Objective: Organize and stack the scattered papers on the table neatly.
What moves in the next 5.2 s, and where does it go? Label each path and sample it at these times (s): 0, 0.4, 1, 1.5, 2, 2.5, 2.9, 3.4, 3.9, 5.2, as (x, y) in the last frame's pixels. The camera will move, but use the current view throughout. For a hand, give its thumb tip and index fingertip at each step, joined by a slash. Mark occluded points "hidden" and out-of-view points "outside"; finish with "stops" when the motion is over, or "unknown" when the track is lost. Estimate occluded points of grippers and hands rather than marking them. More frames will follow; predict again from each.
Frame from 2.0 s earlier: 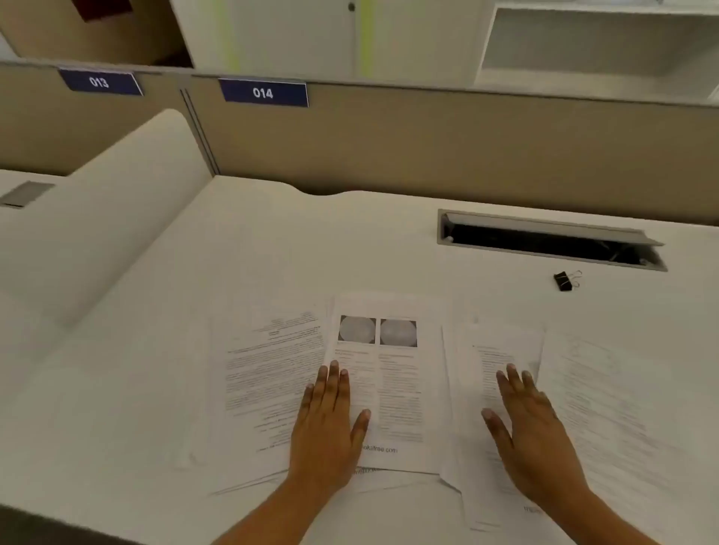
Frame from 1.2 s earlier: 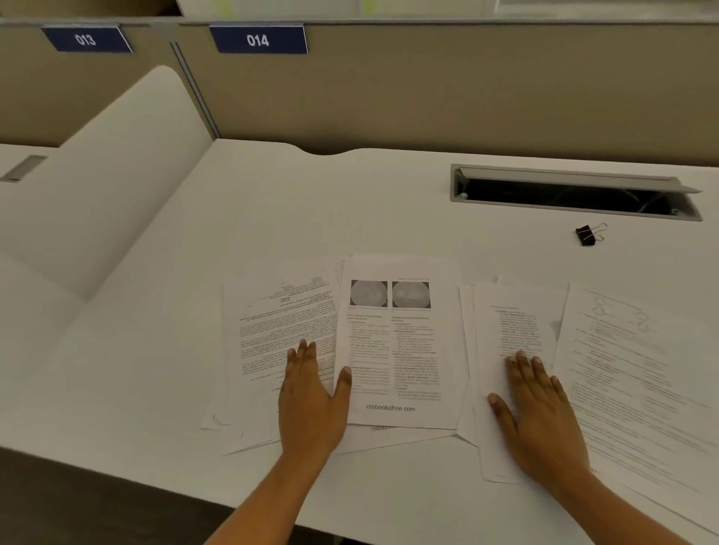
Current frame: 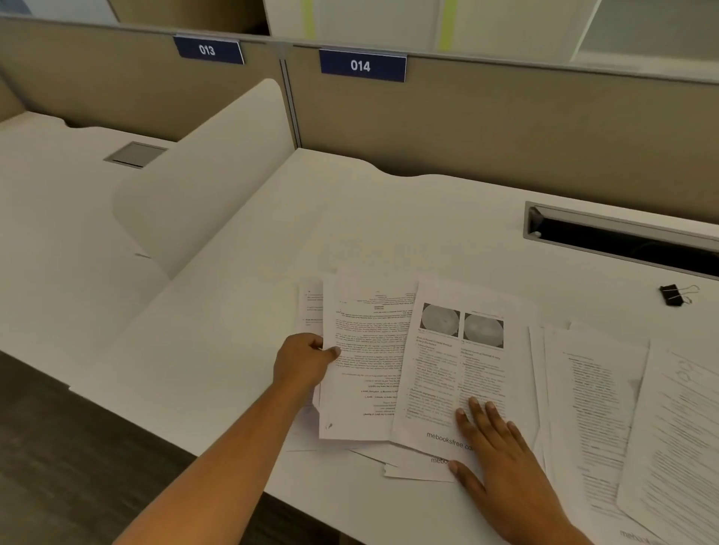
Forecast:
sheet with dense printed text: (371, 355) (358, 351) (409, 321) (530, 389) (530, 392) (506, 375) (491, 364) (533, 500) hidden hidden
sheet with chemistry ring diagrams: (680, 444) (680, 444) (680, 444) (714, 470) (713, 469) outside (660, 379) (557, 364) (566, 374) (485, 371)
sheet with elongated anatomy figure: (593, 425) (593, 425) (593, 425) (593, 425) (593, 425) (593, 425) (593, 425) hidden hidden (617, 448)
left hand: (340, 348)/(335, 349) (307, 331)/(306, 325) (352, 312)/(358, 301) (469, 356)/(481, 356) (468, 362)/(475, 360) (445, 353)/(457, 350) (449, 345)/(458, 343) (485, 362)/(495, 357) (476, 342)/(503, 351) (452, 357)/(465, 351)
right hand: (458, 461)/(463, 400) (455, 460)/(461, 404) (651, 473)/(674, 454) outside outside outside outside (663, 440)/(656, 435) (672, 443)/(654, 436) (673, 516)/outside

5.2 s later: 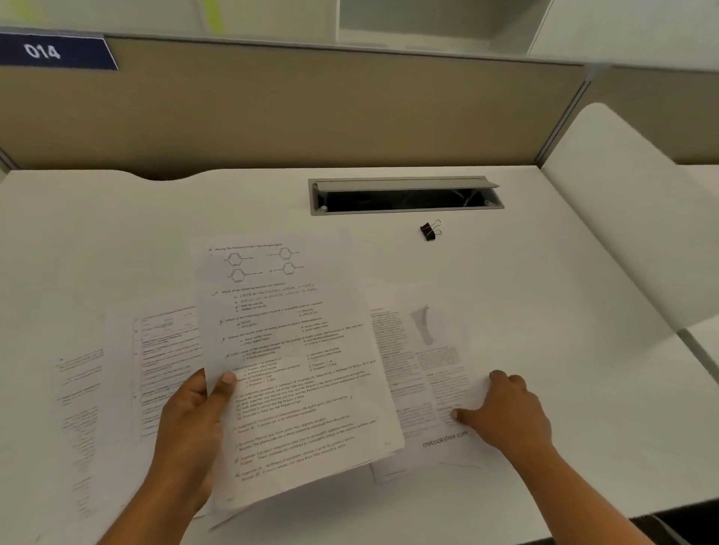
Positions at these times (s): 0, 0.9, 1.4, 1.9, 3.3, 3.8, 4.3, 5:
sheet with chemistry ring diagrams: (290, 362) (263, 359) (270, 357) hidden hidden hidden hidden hidden
sheet with elongated anatomy figure: (418, 371) (436, 346) (418, 300) (335, 335) (306, 349) (298, 358) (291, 360) (279, 344)
sheet with brain diagram: hidden (418, 453) (418, 453) (418, 453) (418, 453) (419, 382) (414, 381) (413, 294)
left hand: (231, 372)/(242, 359) (206, 373)/(214, 358) (210, 368)/(223, 357) (260, 356)/(272, 343) (232, 358)/(246, 346) (220, 362)/(230, 344) (217, 366)/(230, 348) (202, 356)/(216, 340)
right hand: (450, 410)/(491, 381) (506, 357)/(499, 358) (483, 340)/(471, 338) (404, 352)/(405, 355) (465, 353)/(446, 359) (443, 431)/(489, 412) (466, 410)/(470, 419) (486, 359)/(472, 355)

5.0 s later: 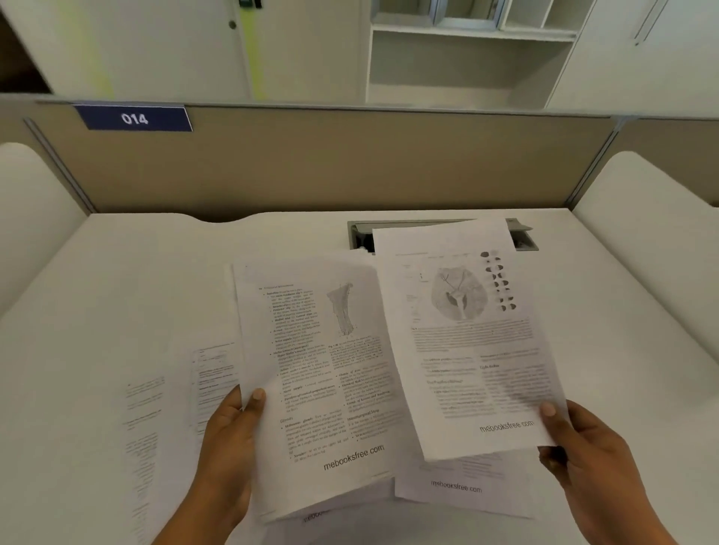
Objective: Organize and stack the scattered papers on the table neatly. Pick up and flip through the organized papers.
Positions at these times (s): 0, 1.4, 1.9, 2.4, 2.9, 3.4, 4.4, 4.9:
sheet with brain diagram: (466, 337) (402, 382) (405, 378) (418, 374) (401, 384) (402, 386) hidden hidden
sheet with boxed question table: (202, 405) (202, 405) (202, 405) (213, 422) (210, 422) (203, 417) (347, 365) (358, 374)
left hand: (262, 389)/(275, 374) (336, 385)/(345, 378) (302, 380)/(324, 382) (201, 466)/(140, 479) (202, 466)/(152, 472) (156, 405)/(170, 406) (265, 371)/(274, 365) (285, 365)/(272, 347)
right hand: (539, 404)/(524, 399) (453, 382)/(440, 396) (454, 378)/(444, 386) (467, 386)/(468, 387) (458, 392)/(451, 400) (450, 393)/(447, 402) (427, 380)/(418, 392) (431, 381)/(415, 379)

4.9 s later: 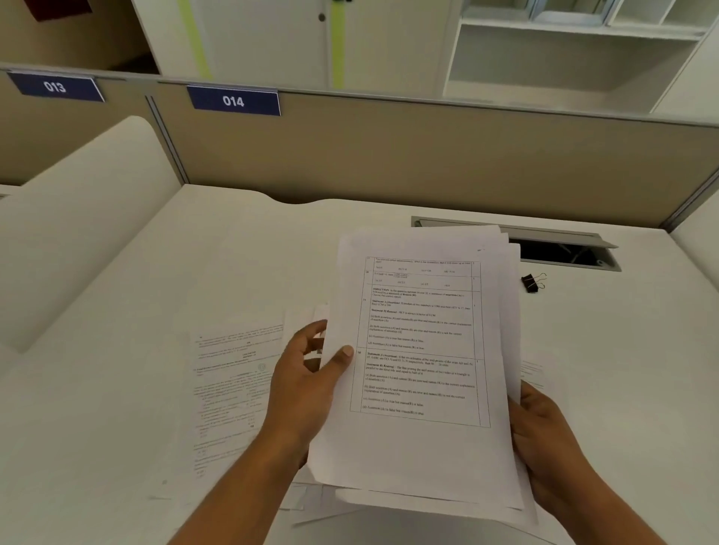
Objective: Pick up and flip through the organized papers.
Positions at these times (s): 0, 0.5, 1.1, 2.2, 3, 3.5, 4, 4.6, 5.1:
sheet with boxed question table: (420, 362) (416, 364) (433, 363) hidden (464, 366) (445, 367) (445, 370) hidden hidden
sheet with multiple-choice questions: (234, 399) (234, 399) (234, 399) (227, 407) (234, 401) (209, 381) (223, 299) (442, 348) (454, 360)
left hand: (346, 343)/(335, 324) (352, 360)/(356, 342) (317, 361)/(318, 361) (239, 415)/(185, 418) (226, 370)/(204, 358) (157, 364)/(169, 361) (143, 284)/(157, 282) (367, 313)/(376, 316) (401, 345)/(390, 334)
right hand: (488, 386)/(471, 381) (511, 369)/(469, 367) (492, 391)/(479, 384) unknown

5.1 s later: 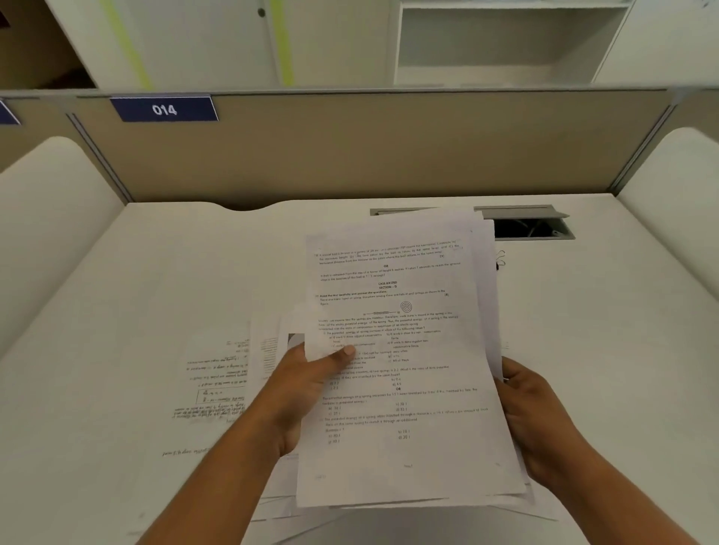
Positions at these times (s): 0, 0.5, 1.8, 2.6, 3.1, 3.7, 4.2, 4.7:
sheet with multiple-choice questions: (402, 357) (392, 361) (338, 392) (337, 395) (323, 388) (294, 400) (273, 317) hidden
sheet with eye pathway diagram: hidden hidden (485, 383) (487, 384) (524, 333) (403, 347) (381, 362) (388, 368)
left hand: (357, 346)/(349, 335) (345, 348)/(341, 334) (292, 391)/(298, 381) (290, 394)/(294, 381) (283, 392)/(285, 378) (316, 383)/(318, 375) (322, 370)/(335, 367) (316, 367)/(341, 363)
right hand: (471, 368)/(455, 366) (462, 369)/(448, 351) (502, 410)/(544, 386) (526, 402)/(535, 410) (567, 369)/(561, 367) (457, 368)/(446, 366) (434, 387)/(436, 380) (440, 392)/(454, 387)

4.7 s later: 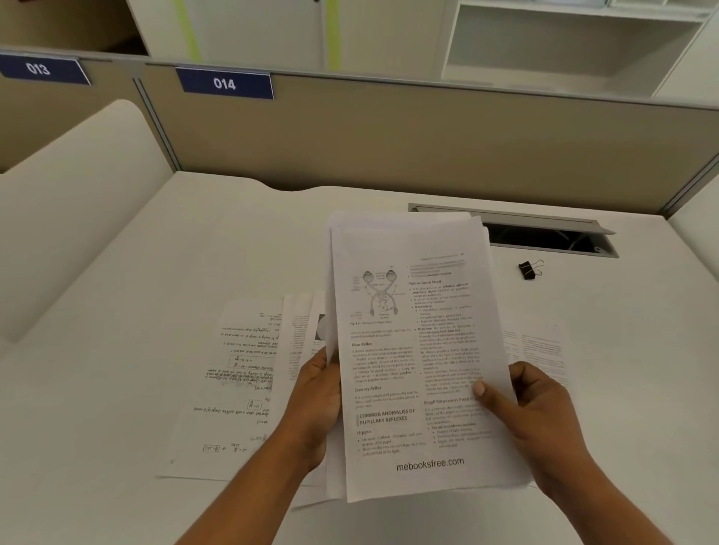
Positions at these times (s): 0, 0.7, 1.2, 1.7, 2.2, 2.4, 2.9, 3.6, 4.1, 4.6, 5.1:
sheet with eye pathway diagram: (425, 357) (431, 355) (429, 359) (387, 366) (377, 373) (379, 375) (364, 364) (379, 353) hidden hidden hidden
sheet with two-column text: (537, 354) (537, 354) (537, 354) (537, 354) (533, 396) (536, 395) (543, 371) (519, 297) (432, 320) (433, 338) (437, 338)
left hand: (355, 346)/(379, 346) (342, 329)/(374, 328) (363, 353)/(374, 345) (332, 365)/(341, 355) (324, 370)/(334, 360) (325, 372)/(335, 361) (315, 363)/(325, 350) (332, 345)/(340, 336) (352, 338)/(361, 330) (355, 341)/(371, 332) (363, 347)/(370, 333)
right hand: (474, 388)/(488, 385) (470, 396)/(478, 365) (477, 387)/(481, 363) (547, 401)/(561, 411) (532, 440)/(582, 443) (532, 442)/(578, 438) (571, 420)/(565, 422) (559, 373)/(539, 365) (496, 366)/(489, 371) (486, 368)/(470, 367) (483, 376)/(471, 374)

